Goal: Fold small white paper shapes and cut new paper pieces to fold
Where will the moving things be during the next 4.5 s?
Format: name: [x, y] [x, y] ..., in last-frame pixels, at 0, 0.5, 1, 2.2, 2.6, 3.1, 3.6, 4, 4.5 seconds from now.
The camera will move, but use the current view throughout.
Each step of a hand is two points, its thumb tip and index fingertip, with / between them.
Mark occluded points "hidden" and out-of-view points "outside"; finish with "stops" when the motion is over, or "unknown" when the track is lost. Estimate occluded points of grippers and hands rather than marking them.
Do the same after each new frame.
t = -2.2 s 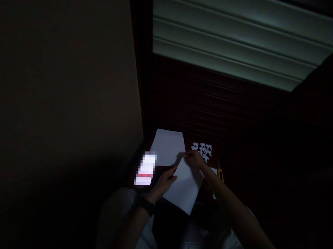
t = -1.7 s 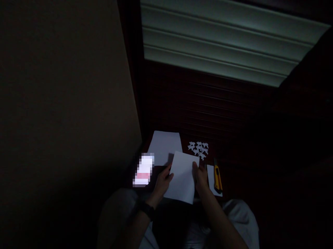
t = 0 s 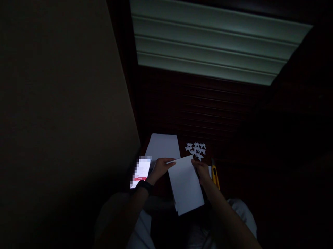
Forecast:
folded white paper sheet: [185, 185] [185, 186] [184, 185] [184, 181] [184, 182] [184, 182] [183, 178] stops
left hand: [175, 163]/[176, 160] [173, 162]/[174, 161] [172, 162]/[172, 162] [168, 164]/[171, 164] [169, 166]/[171, 167] [168, 162]/[170, 162] [171, 165]/[174, 166] stops
right hand: [193, 161]/[193, 164] [193, 163]/[192, 167] [191, 165]/[192, 169] [193, 165]/[194, 171] [193, 167]/[193, 172] [194, 167]/[193, 172] [194, 166]/[193, 171] [193, 169]/[192, 174] [193, 169]/[193, 175]

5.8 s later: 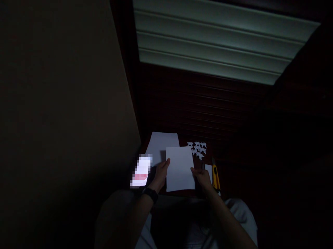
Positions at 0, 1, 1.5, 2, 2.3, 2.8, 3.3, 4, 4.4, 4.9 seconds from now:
left hand: [170, 161]/[173, 162] [170, 167]/[173, 168] [171, 167]/[173, 168] [171, 167]/[172, 169] [171, 166]/[172, 169] [171, 164]/[171, 167] [170, 163]/[170, 164] [168, 162]/[170, 162] [171, 166]/[172, 164] [171, 162]/[176, 163]
right hand: [192, 169]/[193, 175] [194, 168]/[193, 174] [195, 170]/[194, 174] [194, 171]/[194, 176] [194, 171]/[193, 176] [193, 173]/[195, 179] [192, 174]/[196, 180] [191, 177]/[193, 176] [192, 177]/[193, 174] [197, 169]/[197, 166]

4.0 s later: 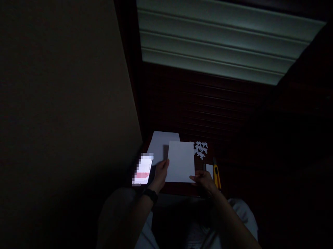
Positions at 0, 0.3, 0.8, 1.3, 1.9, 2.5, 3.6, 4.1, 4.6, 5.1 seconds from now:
folded white paper sheet: [181, 162] [181, 164] [185, 166] [187, 168] [186, 167] [188, 170] [180, 171] [189, 163] [185, 170] [187, 164]
left hand: [169, 161]/[171, 161] [172, 164]/[173, 163] [172, 161]/[177, 162] [176, 152]/[176, 151] [179, 153]/[177, 152] [180, 153]/[178, 152] [185, 156]/[183, 154] [173, 170]/[177, 176] [178, 178]/[179, 183] [180, 174]/[181, 177]
right hand: [192, 176]/[194, 175] [193, 176]/[194, 173] [198, 168]/[198, 165] unknown

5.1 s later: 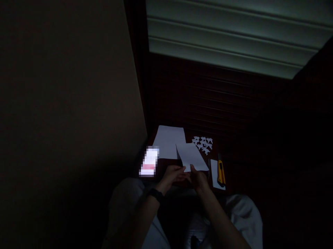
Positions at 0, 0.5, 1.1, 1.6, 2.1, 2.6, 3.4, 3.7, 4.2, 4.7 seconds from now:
folded white paper sheet: [191, 158] [191, 158] [192, 158] [192, 158] [191, 159] [192, 159] [192, 159] [191, 163] [185, 168] [184, 165]
left hand: [185, 167]/[186, 170] [185, 168]/[186, 174] [186, 171]/[186, 176] [187, 173]/[187, 176] [188, 178]/[186, 176] [187, 177]/[186, 176] [187, 175]/[186, 177] [184, 176]/[183, 180] [175, 181]/[171, 185] [176, 179]/[173, 183]
right hand: [190, 166]/[191, 167] [188, 169]/[188, 171] [188, 169]/[190, 174] [188, 170]/[188, 171] [189, 170]/[192, 176] [188, 171]/[192, 177] [188, 171]/[191, 176] [196, 171]/[195, 169] [197, 172]/[199, 166] [177, 183]/[176, 169]

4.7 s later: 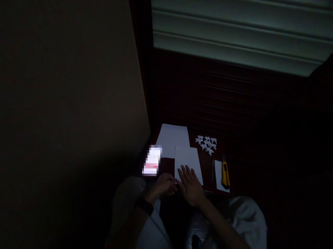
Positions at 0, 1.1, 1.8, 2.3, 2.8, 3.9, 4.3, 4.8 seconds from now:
left hand: [179, 179]/[176, 183] [179, 182]/[176, 187] [176, 182]/[173, 187] [178, 160]/[176, 165] [177, 160]/[175, 164] [178, 160]/[176, 164] [177, 159]/[175, 161] [175, 160]/[176, 153]
right hand: [180, 183]/[180, 169] [189, 179]/[193, 165] [187, 173]/[189, 160] [186, 173]/[188, 160] [190, 164]/[196, 155] [192, 160]/[197, 151] [195, 164]/[193, 159] [197, 160]/[196, 158]

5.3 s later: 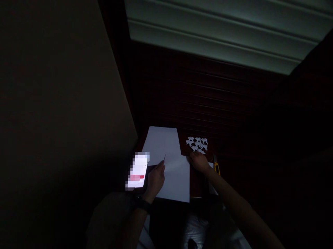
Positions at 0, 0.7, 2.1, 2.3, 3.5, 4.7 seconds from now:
folded white paper sheet: [174, 177] [174, 177] [173, 175] [174, 175] [174, 175] [174, 165]
left hand: [164, 167]/[165, 162] [164, 167]/[164, 162] [180, 163]/[182, 155] [180, 164]/[182, 156] [183, 164]/[184, 155] [187, 160]/[189, 152]
right hand: [192, 158]/[192, 157] [191, 157]/[192, 157] [190, 156]/[190, 155] [190, 155]/[189, 154] [189, 170]/[186, 168] [190, 167]/[186, 165]

